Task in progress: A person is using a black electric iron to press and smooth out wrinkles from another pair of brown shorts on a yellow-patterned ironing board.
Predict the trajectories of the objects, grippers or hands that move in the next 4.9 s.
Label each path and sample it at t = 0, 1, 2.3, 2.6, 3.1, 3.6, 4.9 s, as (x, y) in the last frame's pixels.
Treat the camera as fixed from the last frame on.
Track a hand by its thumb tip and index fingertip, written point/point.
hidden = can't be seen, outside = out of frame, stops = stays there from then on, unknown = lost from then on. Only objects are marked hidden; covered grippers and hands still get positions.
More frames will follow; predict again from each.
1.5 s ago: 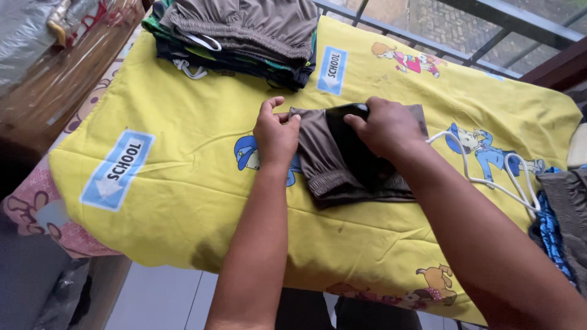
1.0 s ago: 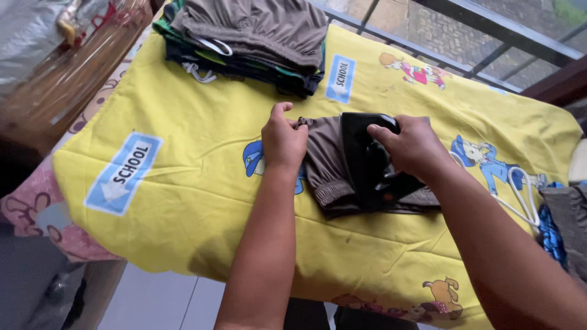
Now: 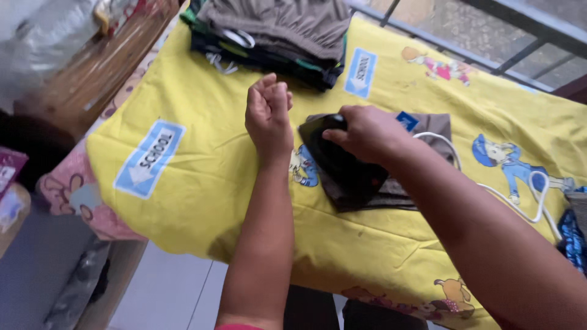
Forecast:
black electric iron: (341, 162) (469, 200) (436, 138) (464, 163) (540, 134) (528, 144) (528, 144)
brown shorts with blue tag: (390, 165) (390, 165) (390, 165) (388, 157) (406, 161) (404, 161) outside
left hand: (279, 84)/(276, 78) (389, 184)/(372, 147) (432, 230)/(440, 193) (342, 171)/(313, 143) (361, 172)/(345, 170) (348, 173)/(331, 149) outside
right hand: (326, 133)/(342, 129) (461, 175)/(473, 173) (428, 110)/(445, 113) (461, 129)/(482, 137) (565, 129)/(564, 139) (476, 182)/(487, 185) (336, 8)/(344, 8)

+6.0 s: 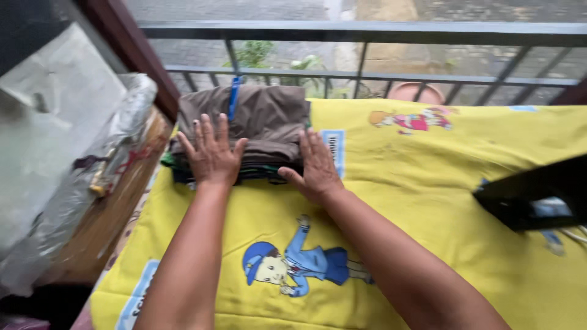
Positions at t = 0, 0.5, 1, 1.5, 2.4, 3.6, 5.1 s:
brown shorts with blue tag: (243, 124) (259, 130) stops
brown shorts with blue tag: outside outside outside outside outside (445, 306) (438, 145)
left hand: (246, 141)/(222, 117) (373, 239)/(362, 208) (526, 311)/(535, 292) (531, 317)/(541, 295) (521, 274)/(533, 273) outside/(325, 313) (368, 192)/(332, 176)
right hand: (278, 170)/(300, 133) (430, 229)/(437, 224) outside outside outside (533, 315)/(550, 276) outside

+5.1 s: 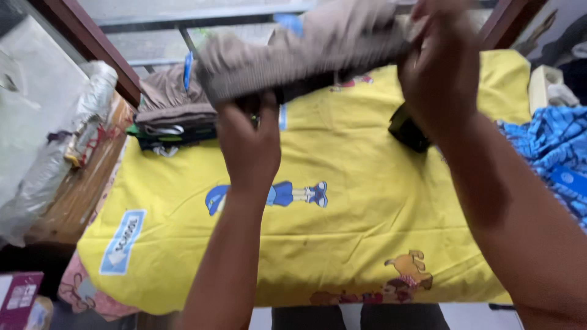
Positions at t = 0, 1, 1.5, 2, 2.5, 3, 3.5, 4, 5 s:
brown shorts with blue tag: (303, 53) (291, 171) (292, 160) (317, 159) (328, 179) (331, 177) (333, 177) (337, 160) (330, 172)
left hand: (267, 95)/(248, 92) (236, 195)/(231, 198) (277, 215)/(243, 204) (268, 223)/(276, 217) (251, 149)/(245, 152) (274, 167)/(231, 156) (274, 170)/(245, 127) (279, 186)/(233, 156) (265, 191)/(274, 186)
right hand: (430, 41)/(420, 36) (352, 129)/(359, 143) (350, 124)/(373, 119) (395, 150)/(407, 143) (396, 163)/(408, 150) (404, 183)/(423, 156) (406, 174)/(414, 154) (413, 174)/(424, 163) (423, 181)/(411, 174)

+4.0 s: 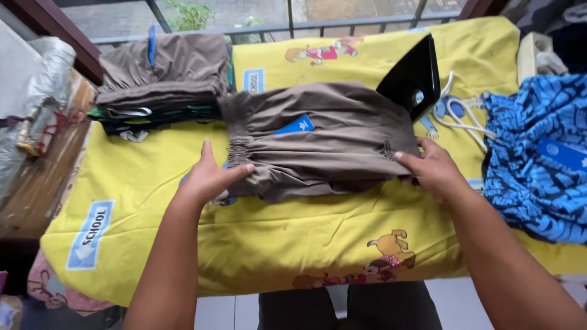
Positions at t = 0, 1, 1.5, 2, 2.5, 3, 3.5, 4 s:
brown shorts with blue tag: (316, 140) (307, 153) (306, 161) (307, 164) (305, 166) stops
left hand: (254, 170)/(205, 140) (238, 176)/(249, 171) (256, 219)/(258, 206) (231, 125)/(207, 134) (269, 92)/(276, 114) (251, 144)/(261, 121) (256, 146)/(265, 126) (260, 146)/(267, 125)
right hand: (396, 153)/(408, 141) (405, 159)/(392, 152) (407, 204)/(388, 187) (377, 129)/(387, 145) (325, 134)/(324, 130) (352, 168)/(347, 142) (340, 133)/(341, 130) (354, 119)/(375, 129)

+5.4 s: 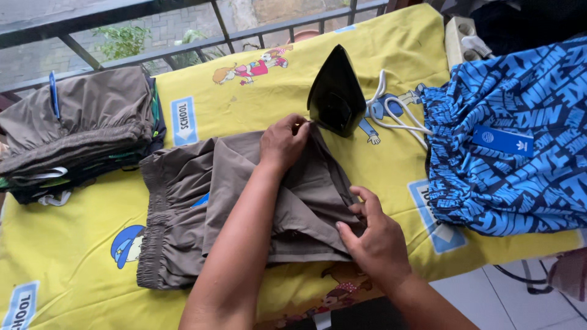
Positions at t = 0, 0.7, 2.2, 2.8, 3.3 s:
brown shorts with blue tag: (248, 206) (253, 207) (258, 197) (259, 195) (262, 193)
left hand: (308, 125)/(306, 124) (316, 122)/(307, 112) (184, 133)/(185, 123) (219, 217)/(195, 188) (258, 209)/(241, 183)
right hand: (339, 228)/(354, 189) (350, 220)/(353, 194) (269, 190)/(266, 158) (342, 122)/(341, 112) (312, 163)/(322, 147)

